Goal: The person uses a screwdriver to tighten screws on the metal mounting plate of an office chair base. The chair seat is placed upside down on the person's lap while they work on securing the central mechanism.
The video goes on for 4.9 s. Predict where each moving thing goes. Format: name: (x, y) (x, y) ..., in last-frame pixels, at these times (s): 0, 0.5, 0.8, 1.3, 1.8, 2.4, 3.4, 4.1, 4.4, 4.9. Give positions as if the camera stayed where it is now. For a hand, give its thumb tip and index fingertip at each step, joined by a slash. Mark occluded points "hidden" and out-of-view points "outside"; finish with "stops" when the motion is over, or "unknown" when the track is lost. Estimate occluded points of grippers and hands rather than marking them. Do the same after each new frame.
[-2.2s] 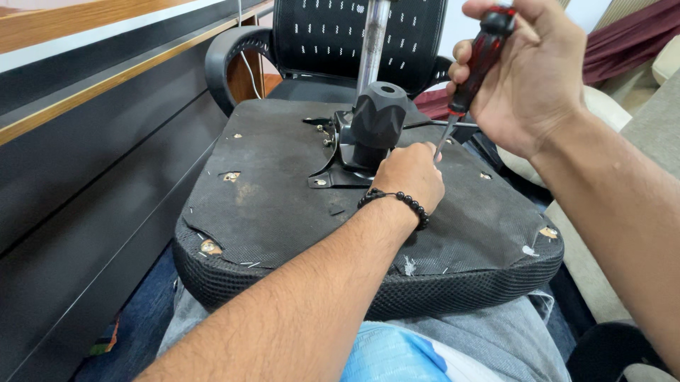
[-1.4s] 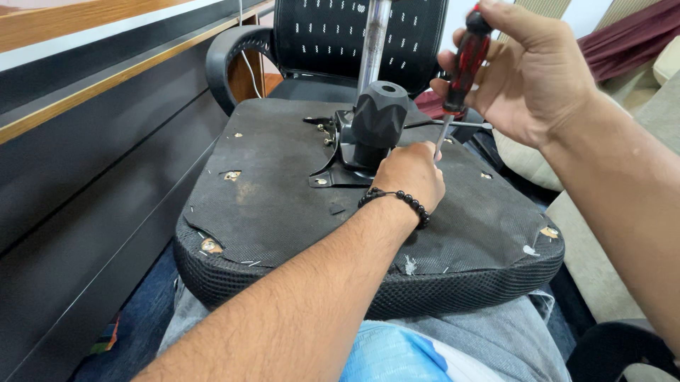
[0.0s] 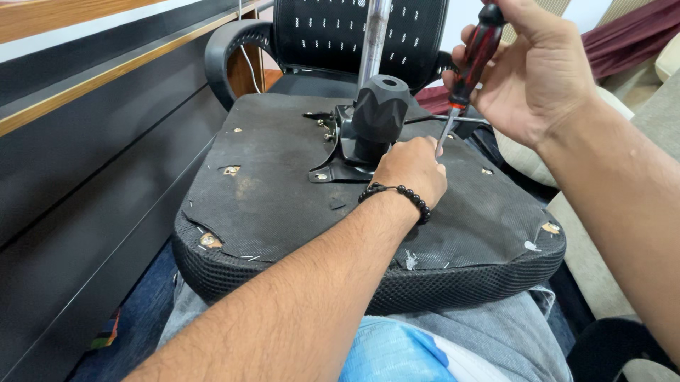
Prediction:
red and black screwdriver: (466, 82) (483, 87) (470, 82) (462, 80) (461, 79) (458, 81) (468, 81) (472, 81) stops
right hand: outside/(493, 17) outside (500, 4)/(496, 1) (470, 51)/outside (452, 51)/outside (442, 52)/outside (491, 29)/outside (505, 27)/outside (471, 28)/outside (512, 26)/(516, 1)

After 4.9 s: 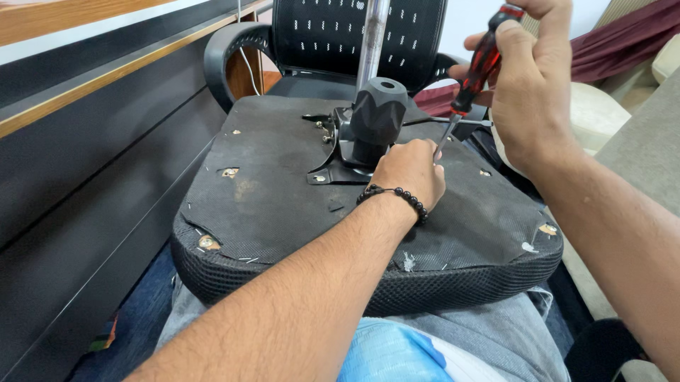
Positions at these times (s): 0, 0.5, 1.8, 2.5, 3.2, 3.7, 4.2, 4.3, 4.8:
right hand: (509, 30)/(513, 5) (490, 23)/(503, 6) (475, 38)/outside (481, 36)/outside (475, 49)/outside (468, 52)/(507, 6) (478, 45)/(497, 2) (479, 45)/(505, 4) (476, 46)/outside

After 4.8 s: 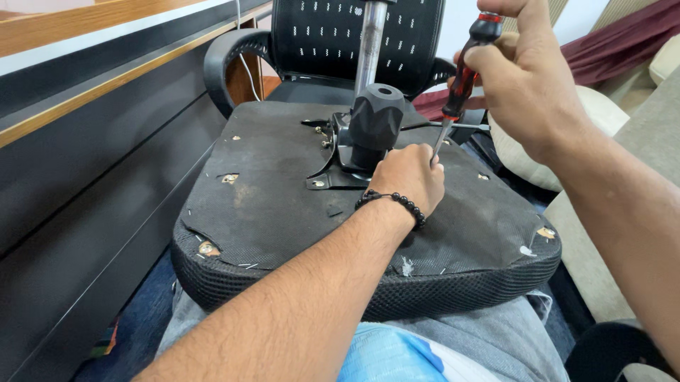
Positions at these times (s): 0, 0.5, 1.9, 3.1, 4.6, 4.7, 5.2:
right hand: (471, 53)/(486, 5) (472, 49)/(490, 11) (482, 47)/(494, 14) (473, 58)/(506, 21) (458, 52)/(509, 10) (461, 47)/(499, 5) (473, 47)/(504, 9)

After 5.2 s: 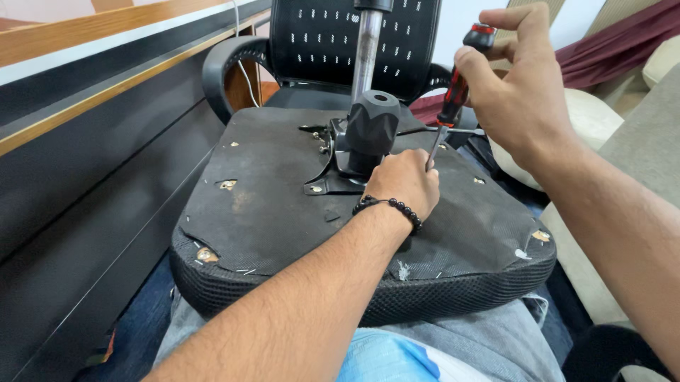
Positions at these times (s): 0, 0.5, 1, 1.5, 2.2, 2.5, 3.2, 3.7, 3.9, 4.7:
red and black screwdriver: (455, 98) (452, 96) (454, 97) (450, 98) (466, 100) stops
right hand: (465, 55)/(494, 18) (458, 53)/(482, 22) (461, 58)/(486, 19) (462, 60)/(480, 22) (491, 67)/(506, 30) (476, 61)/(508, 27) (484, 66)/(501, 30) (478, 62)/(510, 26) (461, 66)/(514, 24) (450, 101)/(459, 102)

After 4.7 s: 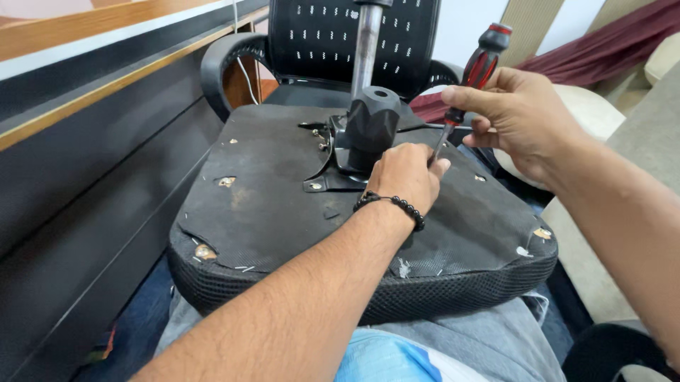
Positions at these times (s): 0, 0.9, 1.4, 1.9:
left hand: (443, 162)/(431, 163) (433, 160)/(429, 163) (431, 168)/(426, 169) (424, 165)/(427, 165)
right hand: (450, 92)/(460, 94) (447, 126)/(430, 132) (432, 142)/(433, 147) (435, 135)/(420, 142)

